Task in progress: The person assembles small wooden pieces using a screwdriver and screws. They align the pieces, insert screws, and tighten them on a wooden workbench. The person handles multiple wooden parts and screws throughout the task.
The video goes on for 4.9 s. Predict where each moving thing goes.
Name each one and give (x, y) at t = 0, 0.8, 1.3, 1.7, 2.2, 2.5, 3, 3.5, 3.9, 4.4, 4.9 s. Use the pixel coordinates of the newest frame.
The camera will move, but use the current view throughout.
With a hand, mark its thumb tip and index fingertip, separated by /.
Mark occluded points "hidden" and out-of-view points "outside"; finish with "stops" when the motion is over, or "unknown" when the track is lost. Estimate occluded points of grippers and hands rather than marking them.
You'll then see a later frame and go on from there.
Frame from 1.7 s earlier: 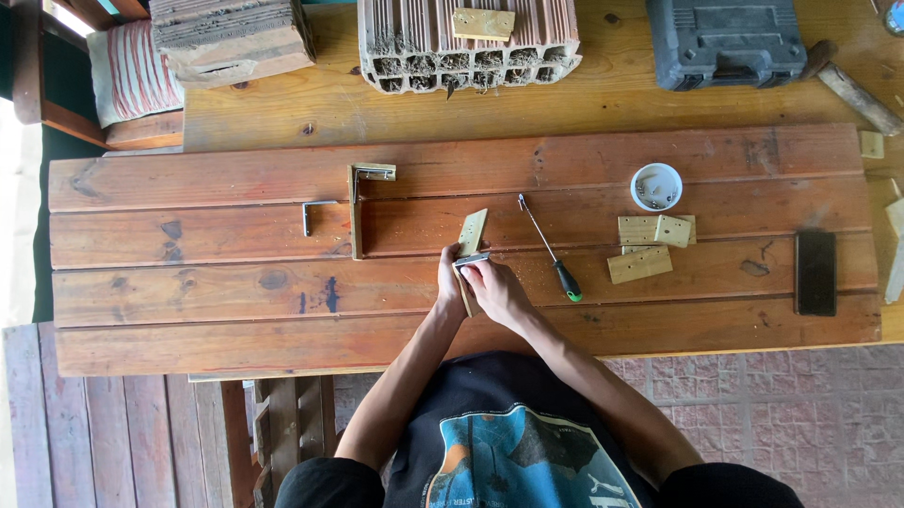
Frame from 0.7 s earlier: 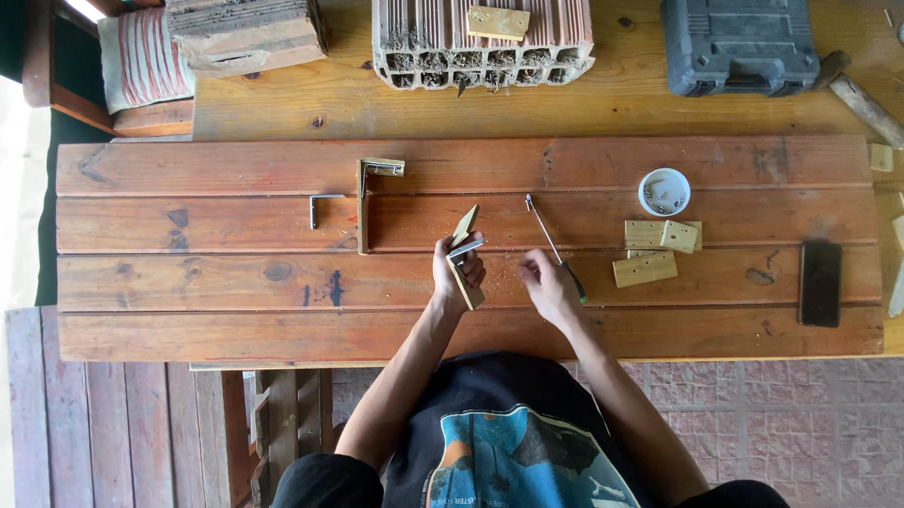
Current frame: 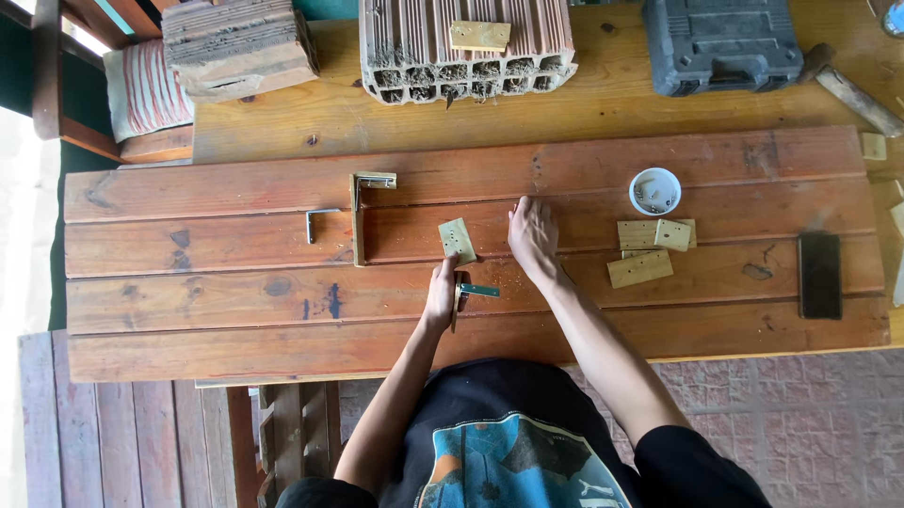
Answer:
screwdriver with black and green handle: (562, 265) (562, 265) (562, 265) (562, 265) (562, 265) (562, 265) (562, 265) (562, 265) (550, 251) (602, 250) (566, 268)
small tan wooden plate: (456, 302) (469, 323) (480, 322) (489, 314) (494, 307) (477, 320) (451, 332) (484, 304) (495, 290) stops
pale wooden plate with many holes: (456, 240) (456, 240) (456, 240) (456, 240) (456, 240) (456, 240) (476, 244) (604, 203) (604, 213) stops
metal angle bracket: (477, 291) (476, 296) (488, 294) (490, 285) (488, 279) (471, 297) (445, 312) (472, 275) (483, 265) stops
left hand: (453, 251)/(476, 262) (468, 272)/(492, 281) (474, 270)/(502, 281) (473, 264)/(505, 274) (471, 261)/(507, 268) (452, 276)/(492, 275) (427, 287)/(465, 293) (456, 259)/(503, 270) (474, 253)/(490, 251) (497, 290)/(483, 258) (496, 291)/(487, 260)
right hand: (512, 212)/(523, 204) (515, 208)/(516, 197) (499, 196)/(502, 191) (614, 184)/(616, 184) (634, 188)/(641, 187) (528, 232)/(531, 230) (470, 262)/(480, 223) (582, 219)/(606, 194) (545, 278)/(557, 269) (611, 248)/(610, 257) (573, 253)/(590, 274)

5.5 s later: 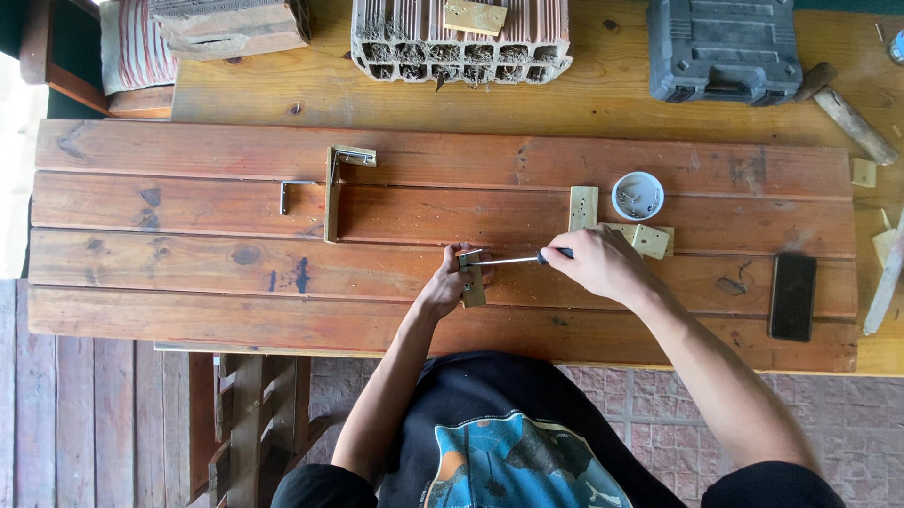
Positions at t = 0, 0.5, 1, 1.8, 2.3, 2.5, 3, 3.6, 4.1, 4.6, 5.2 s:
screwdriver with black and green handle: (528, 258) (527, 256) (518, 255) (540, 259) (527, 261) (530, 260) (527, 258) (524, 254) (540, 233) (528, 235) (528, 235)
metal angle bracket: (466, 258) (465, 257) (465, 256) (459, 252) (466, 258) (466, 258) (466, 259) (465, 257) (467, 246) (476, 251) (481, 248)
right hand: (551, 246)/(557, 267) (550, 259)/(544, 252) (549, 261)/(537, 253) (567, 248)/(581, 269) (549, 243)/(571, 271) (552, 245)/(575, 271) (546, 258)/(549, 249) (562, 262)/(546, 255) (542, 250)/(551, 249) (472, 252)/(485, 268) (478, 258)/(484, 263)

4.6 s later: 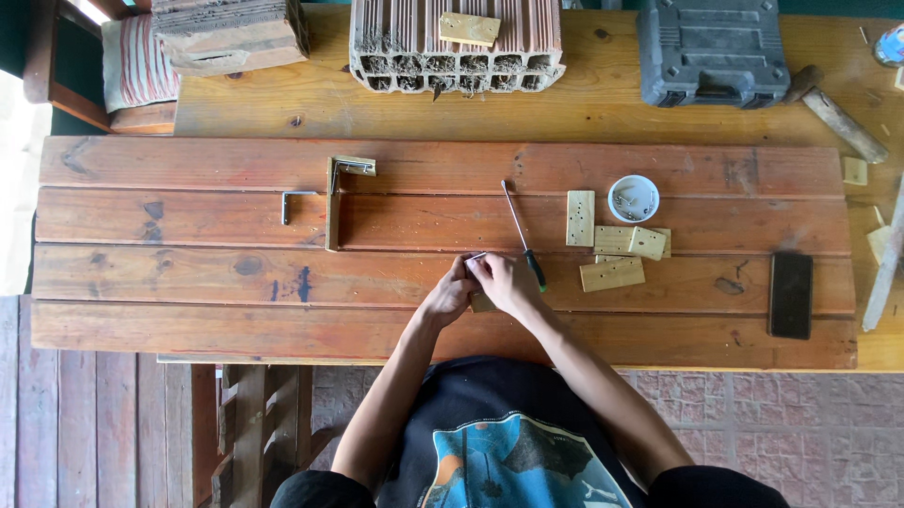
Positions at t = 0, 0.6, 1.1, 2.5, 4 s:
small tan wooden plate: (480, 298) (485, 292) (494, 279) (507, 292) (584, 213)
metal angle bracket: (475, 258) (480, 255) (496, 249) (514, 264) (592, 267)
left hand: (483, 286)/(481, 251) (482, 286)/(482, 250) (498, 274)/(497, 249) (523, 275)/(524, 269) (573, 196)/(575, 181)
right hand: (471, 260)/(484, 275) (477, 266)/(483, 270) (577, 232)/(577, 227) (598, 208)/(601, 208) (597, 270)/(584, 267)

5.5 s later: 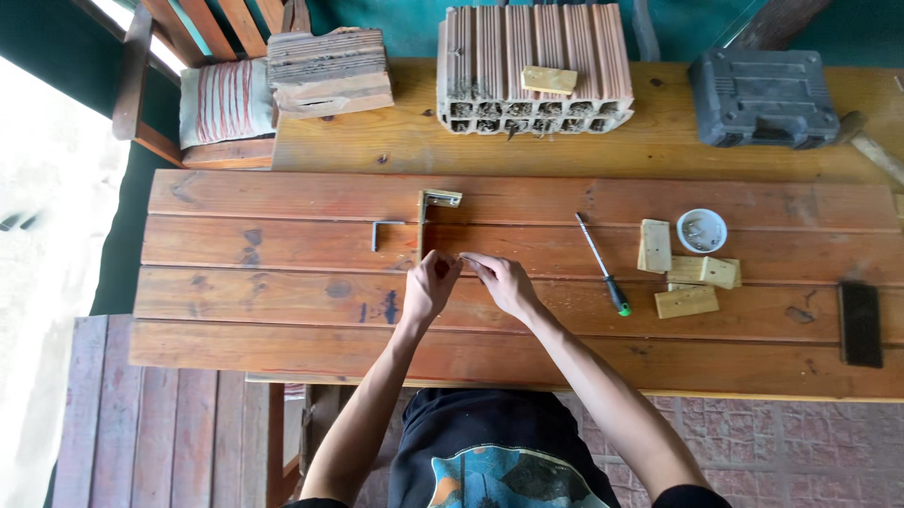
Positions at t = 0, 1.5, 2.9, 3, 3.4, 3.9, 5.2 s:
screwdriver with black and green handle: (605, 271) (605, 271) (605, 271) (605, 271) (605, 271) (605, 271) (594, 293)
metal angle bracket: (460, 258) (391, 230) stops
L-shaped wooden assembly with bracket: (427, 216) (443, 234) (520, 302) (521, 302) (529, 306) (526, 310) (522, 298)
left hand: (461, 264)/(452, 264) (422, 242)/(414, 234) (542, 316)/(527, 278) (540, 310)/(529, 280) (535, 295)/(527, 283) (531, 302)/(525, 286) (525, 293)/(517, 280)
right hand: (474, 263)/(463, 254) (445, 224)/(445, 223) (545, 291)/(545, 289) (552, 296)/(550, 291) (552, 306)/(548, 293) (574, 294)/(580, 290) (610, 276)/(627, 301)

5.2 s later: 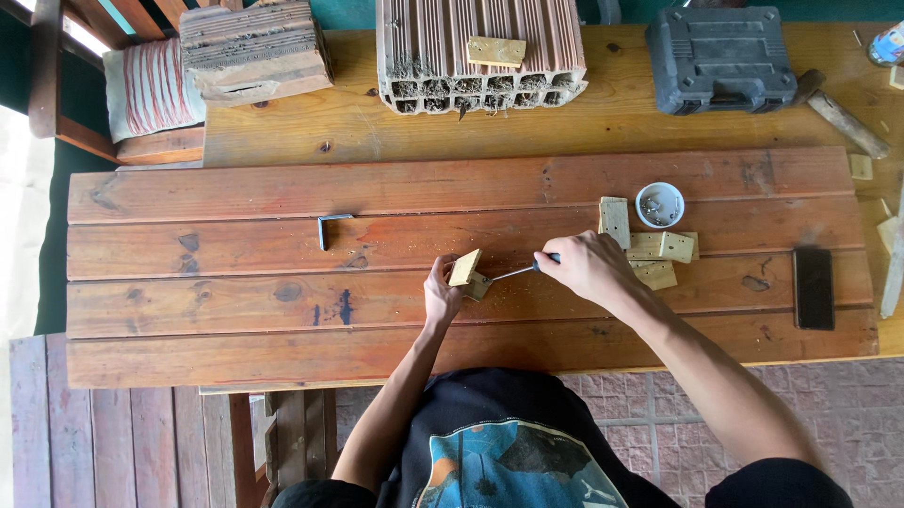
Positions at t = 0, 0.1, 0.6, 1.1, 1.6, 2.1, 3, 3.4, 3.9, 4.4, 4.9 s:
screwdriver with black and green handle: (531, 268) (531, 267) (529, 265) (530, 263) (529, 268) (539, 274) (503, 297) (535, 261) (530, 267) (528, 272) (518, 267)
right hand: (543, 250)/(561, 275) (543, 249)/(561, 273) (537, 263)/(539, 263) (532, 275)/(535, 244) (534, 261)/(553, 270) (551, 269)/(569, 278) (512, 298)/(519, 271) (547, 247)/(573, 260) (538, 251)/(560, 268) (537, 257)/(560, 279) (533, 257)/(555, 265)

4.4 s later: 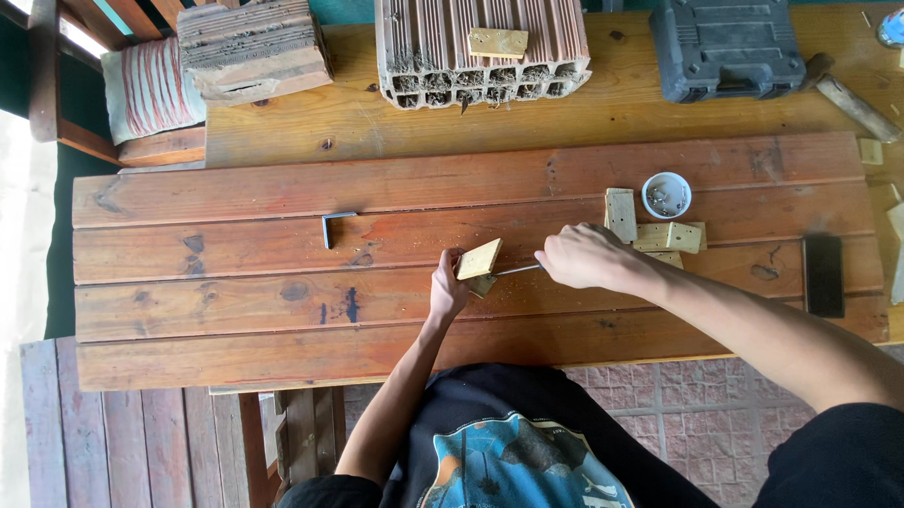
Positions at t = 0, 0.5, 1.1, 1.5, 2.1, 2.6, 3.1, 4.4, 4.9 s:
screwdriver with black and green handle: (534, 267) (524, 262) (534, 264) (527, 266) (520, 269) (513, 275) (516, 290) (507, 251) (500, 250)
right hand: (543, 252)/(567, 273) (538, 251)/(560, 259) (544, 268)/(543, 242) (538, 257)/(545, 253) (555, 251)/(537, 249) (541, 257)/(530, 252) (535, 267)/(528, 263) (521, 239)/(536, 243) (508, 239)/(519, 230)

